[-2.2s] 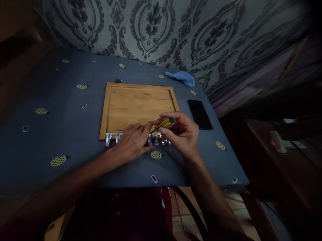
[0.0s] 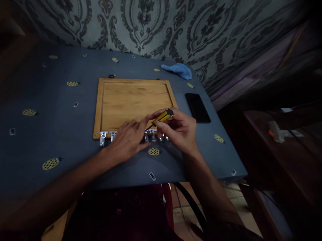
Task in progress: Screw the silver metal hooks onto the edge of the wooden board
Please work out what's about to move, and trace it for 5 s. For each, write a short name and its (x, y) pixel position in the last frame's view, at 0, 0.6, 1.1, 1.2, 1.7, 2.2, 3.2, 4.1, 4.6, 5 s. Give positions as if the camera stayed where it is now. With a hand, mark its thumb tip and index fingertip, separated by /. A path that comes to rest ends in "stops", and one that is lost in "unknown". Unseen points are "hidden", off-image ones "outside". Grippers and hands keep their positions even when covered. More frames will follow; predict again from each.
yellow and black screwdriver: (160, 119) (159, 120) (161, 121) (160, 120) (160, 120) (159, 120) (175, 114) (160, 119) (161, 119) (172, 114)
right hand: (153, 122)/(152, 118) (151, 125)/(151, 120) (152, 124)/(153, 115) (155, 122)/(150, 112) (152, 123)/(153, 121) (151, 124)/(153, 121) (172, 111)/(173, 111) (152, 121)/(153, 121) (156, 122)/(150, 112) (170, 111)/(166, 106)

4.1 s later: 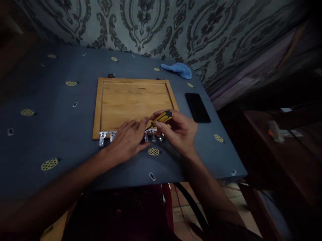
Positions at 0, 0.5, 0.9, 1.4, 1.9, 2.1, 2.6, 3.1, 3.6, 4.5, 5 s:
yellow and black screwdriver: (160, 119) (161, 120) (172, 114) (163, 117) (161, 120) (161, 120) (161, 120) (165, 119) (171, 125) (165, 130) (170, 127)
right hand: (152, 122)/(153, 121) (156, 123)/(150, 112) (170, 112)/(166, 106) (159, 116)/(156, 112) (155, 121)/(150, 115) (157, 122)/(151, 113) (156, 120)/(153, 115) (160, 119)/(157, 113) (166, 127)/(165, 119) (160, 136)/(158, 122) (165, 130)/(165, 119)

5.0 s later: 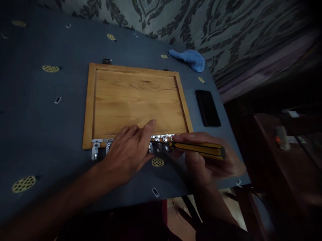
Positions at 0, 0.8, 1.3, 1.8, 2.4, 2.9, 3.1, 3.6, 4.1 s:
yellow and black screwdriver: (190, 149) (203, 169) hidden hidden (186, 143) (185, 143) (183, 147) (180, 138) (178, 145)
right hand: (182, 150)/(184, 136) (184, 170)/(187, 155) unknown

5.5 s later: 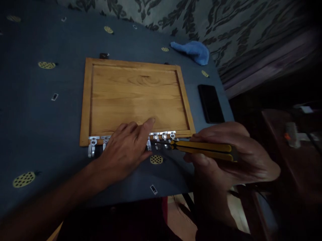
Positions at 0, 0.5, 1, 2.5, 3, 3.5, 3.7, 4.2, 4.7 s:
yellow and black screwdriver: (196, 148) (187, 145) (181, 144) (179, 139) (176, 135) (190, 140) (180, 138) (169, 133) (158, 128)
left hand: (146, 149)/(154, 120) (146, 148)/(154, 121) (156, 151)/(158, 125) (178, 140)/(195, 130) (173, 138)/(191, 126) unknown
right hand: (186, 149)/(193, 132) (175, 144)/(183, 133) (165, 147)/(168, 135) (181, 106)/(177, 95) (180, 104)/(173, 99) (179, 104)/(171, 101) (180, 103)/(172, 100) stops

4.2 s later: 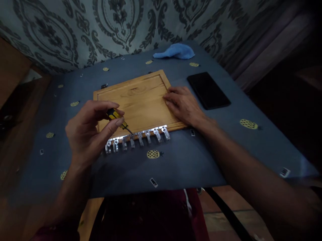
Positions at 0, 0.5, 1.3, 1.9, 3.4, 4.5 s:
yellow and black screwdriver: (119, 120) (118, 120) (120, 123) (117, 123) (116, 126) (111, 124)
left hand: (123, 119)/(117, 107) (124, 119)/(119, 108) (122, 123)/(125, 109) (125, 121)/(123, 110) (120, 128)/(128, 111) (118, 125)/(119, 110)
right hand: (166, 102)/(161, 100) (167, 102)/(161, 99) (167, 102)/(162, 100) (139, 116)/(131, 114) (130, 124)/(126, 127) (131, 125)/(126, 126)

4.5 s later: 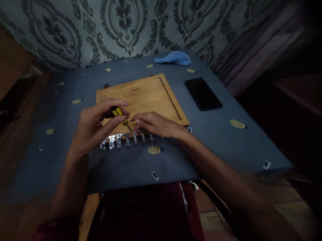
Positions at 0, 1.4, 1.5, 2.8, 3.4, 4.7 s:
yellow and black screwdriver: (122, 117) (126, 117) (126, 117) (125, 120) stops
left hand: (128, 119)/(130, 105) (135, 120)/(135, 104) (132, 119)/(134, 102) (128, 120)/(133, 107) (128, 121)/(137, 108) (131, 121)/(136, 109)
right hand: (135, 121)/(129, 123) (135, 122)/(132, 128) stops

